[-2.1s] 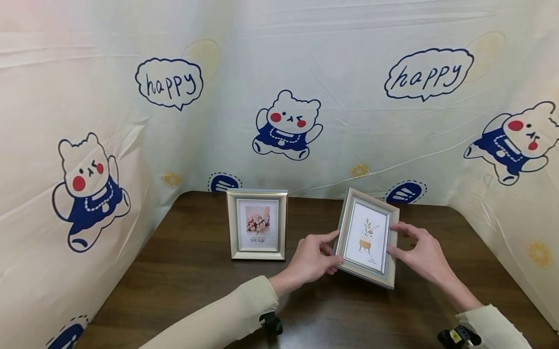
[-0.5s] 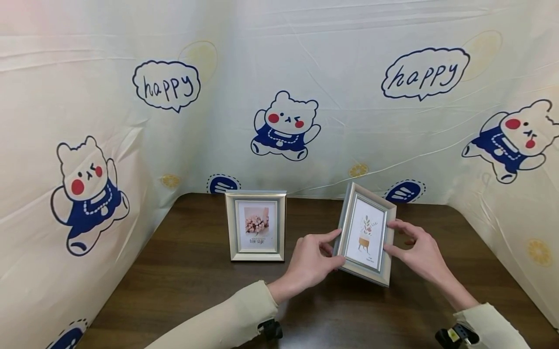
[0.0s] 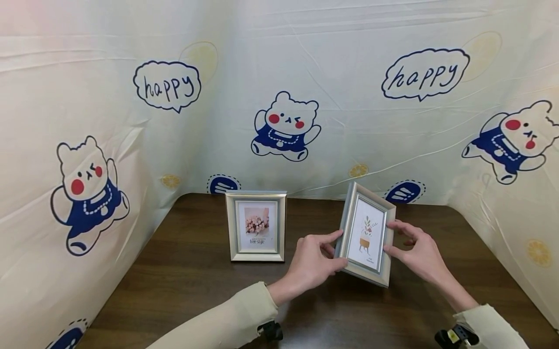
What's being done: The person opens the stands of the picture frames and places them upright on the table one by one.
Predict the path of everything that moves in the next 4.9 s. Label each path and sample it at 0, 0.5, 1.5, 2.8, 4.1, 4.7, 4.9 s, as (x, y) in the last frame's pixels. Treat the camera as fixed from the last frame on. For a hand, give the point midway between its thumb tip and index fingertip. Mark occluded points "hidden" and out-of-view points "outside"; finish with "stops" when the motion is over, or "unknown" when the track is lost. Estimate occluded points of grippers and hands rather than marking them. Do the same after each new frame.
right hand: (378, 236) (378, 235) (376, 233) (377, 231) (388, 217) (363, 195) (356, 190)

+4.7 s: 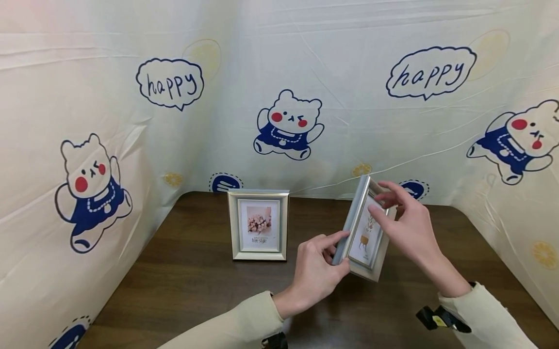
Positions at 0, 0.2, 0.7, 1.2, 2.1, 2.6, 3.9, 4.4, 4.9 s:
left hand: (341, 247) (341, 246) (341, 246) (344, 247) (347, 250) (348, 252) (352, 256) stops
right hand: (367, 195) (360, 190) (356, 181) (354, 183) (357, 185) stops

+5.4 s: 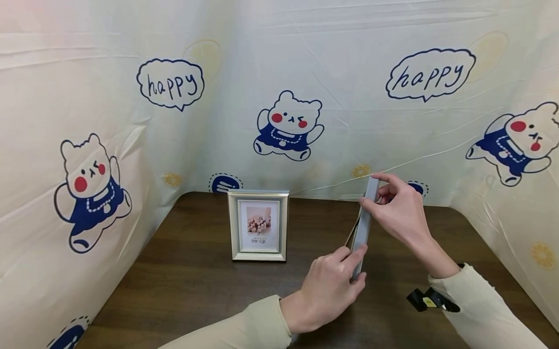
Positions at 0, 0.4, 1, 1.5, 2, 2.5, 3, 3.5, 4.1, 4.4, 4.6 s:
left hand: (359, 262) (361, 263) (361, 264) (361, 268) (362, 260) (343, 242) (347, 240) stops
right hand: (358, 188) (359, 187) (359, 187) (358, 185) (360, 183) (362, 182) stops

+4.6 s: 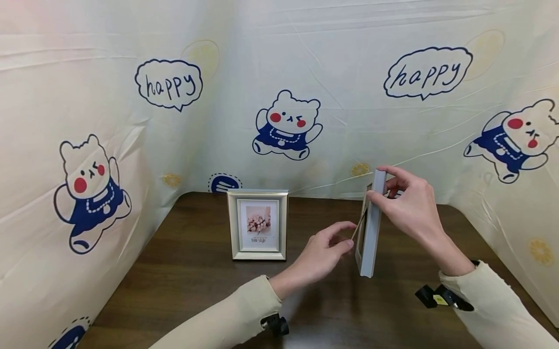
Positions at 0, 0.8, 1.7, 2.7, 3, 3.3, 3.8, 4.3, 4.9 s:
left hand: (348, 235) (338, 226) (326, 219) (324, 211) (347, 226) (365, 250) (372, 261) (371, 258) (368, 251)

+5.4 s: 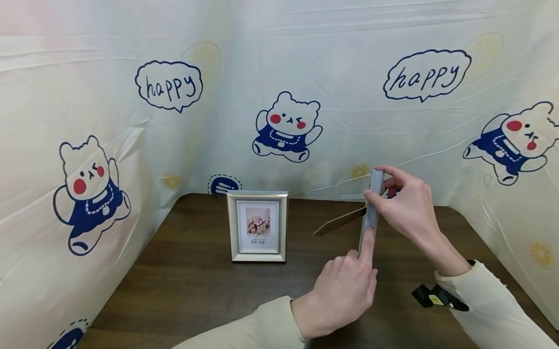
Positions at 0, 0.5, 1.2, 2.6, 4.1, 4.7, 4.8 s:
left hand: (368, 250) (364, 248) (358, 248) (351, 245) stops
right hand: (364, 180) (363, 179) (360, 181) (355, 182) (352, 183) (355, 180) (356, 179)

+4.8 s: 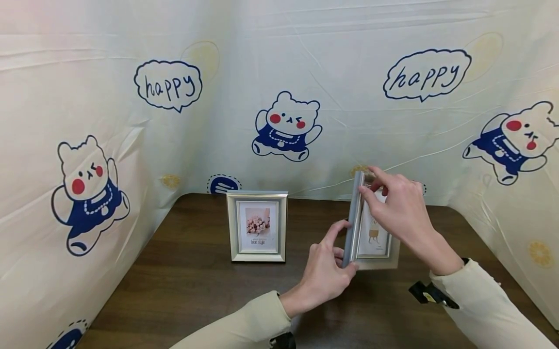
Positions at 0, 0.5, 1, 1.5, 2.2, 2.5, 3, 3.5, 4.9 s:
silver picture frame with potted plant print: (374, 223) (376, 224) (374, 223) (370, 220) (364, 218) (366, 220) (367, 220) (366, 219) (360, 225)
left hand: (349, 245) (349, 248) (345, 247) (340, 244) (334, 240) (334, 241) (333, 240) (329, 239) (322, 239)
right hand: (356, 179) (367, 181) (378, 184) (390, 190) (387, 199) (387, 199) (390, 198) (391, 197) (384, 207)

